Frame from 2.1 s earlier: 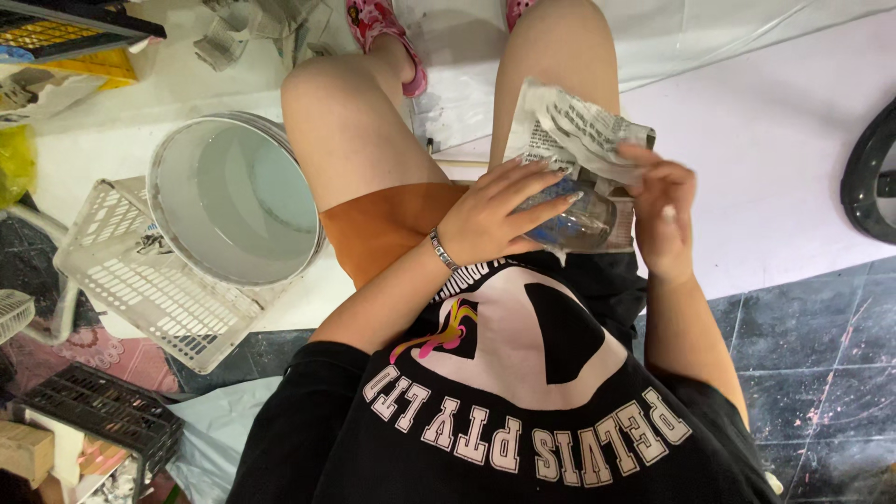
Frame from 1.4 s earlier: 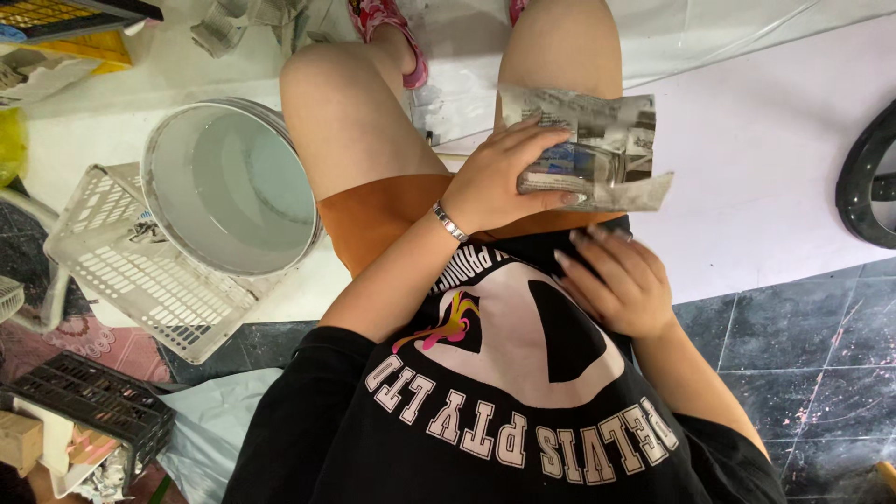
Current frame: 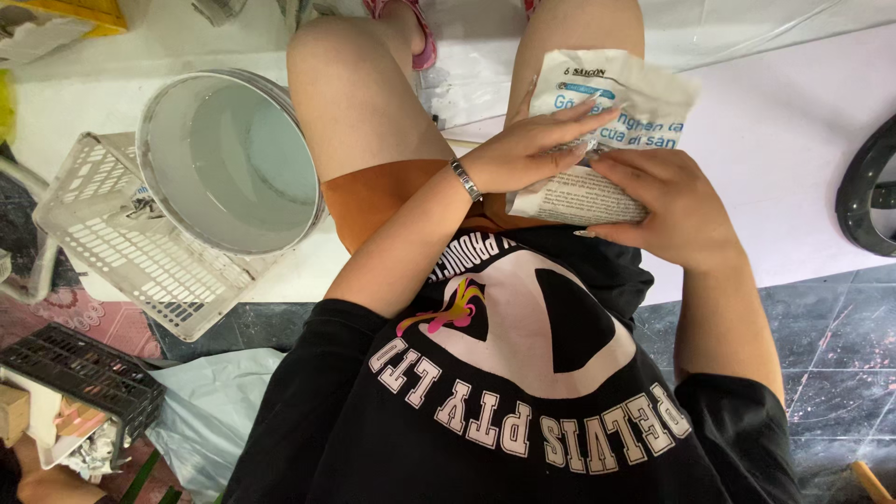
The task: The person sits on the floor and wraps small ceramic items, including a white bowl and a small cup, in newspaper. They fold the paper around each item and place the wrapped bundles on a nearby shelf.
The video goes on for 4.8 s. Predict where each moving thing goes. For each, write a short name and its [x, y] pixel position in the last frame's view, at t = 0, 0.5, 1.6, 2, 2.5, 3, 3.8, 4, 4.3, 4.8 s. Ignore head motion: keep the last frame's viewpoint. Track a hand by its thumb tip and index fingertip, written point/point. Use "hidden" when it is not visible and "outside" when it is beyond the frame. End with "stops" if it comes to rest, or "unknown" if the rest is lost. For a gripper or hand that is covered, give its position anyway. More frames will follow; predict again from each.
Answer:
newspaper sheet: [599, 147] [587, 150] [605, 159] [605, 167] [595, 148] [582, 165] [595, 138] [592, 118] [576, 107] [576, 148]
left hand: [581, 152]/[612, 119] [589, 124]/[597, 50] [569, 230]/[592, 154] [564, 235]/[589, 162] [561, 227]/[581, 157] [566, 224]/[569, 143] [574, 186]/[581, 112] [585, 144]/[574, 83] [457, 83]/[480, 70] [583, 218]/[559, 126]
right hand: [590, 235]/[596, 163] [594, 220]/[590, 151] [641, 111]/[635, 111] [676, 109]/[668, 119] [578, 233]/[605, 167] [590, 215]/[593, 146] [569, 213]/[597, 150] [572, 185]/[602, 111] [579, 150]/[616, 71] [555, 196]/[609, 131]

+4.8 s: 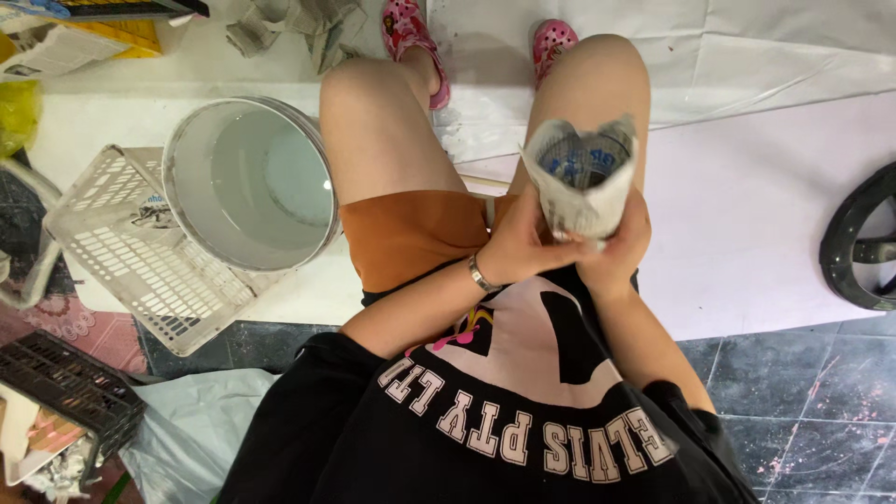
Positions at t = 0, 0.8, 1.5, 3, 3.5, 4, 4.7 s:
clear glass with blue print: [584, 165] [560, 227] hidden hidden hidden hidden hidden
newspaper sheet: [581, 182] [565, 217] [561, 225] [565, 266] [564, 229] [569, 220] [574, 231]
left hand: [585, 248]/[566, 161] [569, 298]/[564, 191] [572, 277]/[552, 177] [556, 305]/[566, 228] [560, 260]/[559, 180] [561, 252]/[566, 177] [574, 252]/[576, 191]
right hand: [560, 225]/[612, 169] [586, 308]/[623, 258] [559, 280]/[599, 245] [639, 344]/[582, 248] [581, 234]/[604, 230] [549, 244]/[570, 243] [543, 251]/[549, 246]

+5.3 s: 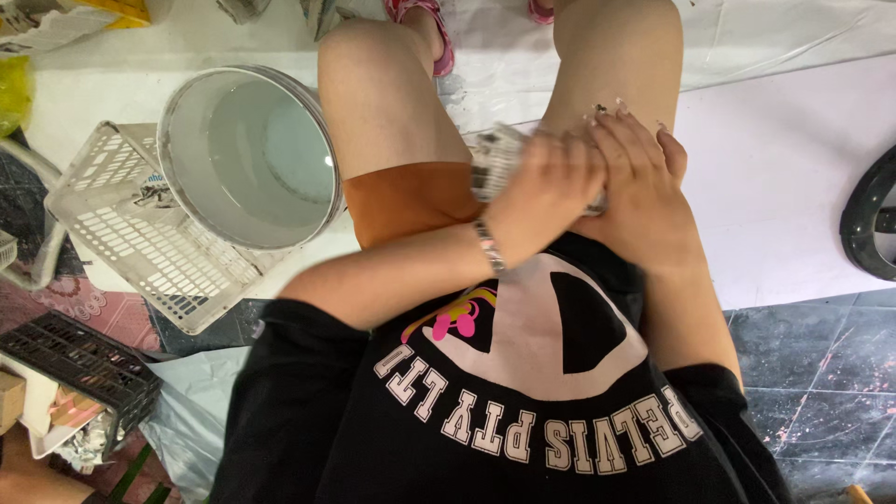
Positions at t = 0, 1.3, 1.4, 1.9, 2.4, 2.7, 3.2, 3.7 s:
newspaper sheet: [525, 168] [619, 184] [619, 180] [620, 185] [617, 180] [617, 185] [608, 185] [599, 182]
left hand: [574, 180]/[583, 142] [641, 213]/[618, 131] [638, 207]/[619, 136] [632, 191]/[623, 142] [635, 187]/[622, 141] [635, 193]/[614, 125] [632, 201]/[601, 119] [574, 220]/[569, 126]
right hand: [560, 216]/[590, 131] [576, 215]/[590, 172] [576, 214]/[593, 172] [634, 227]/[688, 175] [640, 192]/[659, 139] [650, 184]/[630, 153] [626, 209]/[615, 186] [625, 195]/[614, 178]

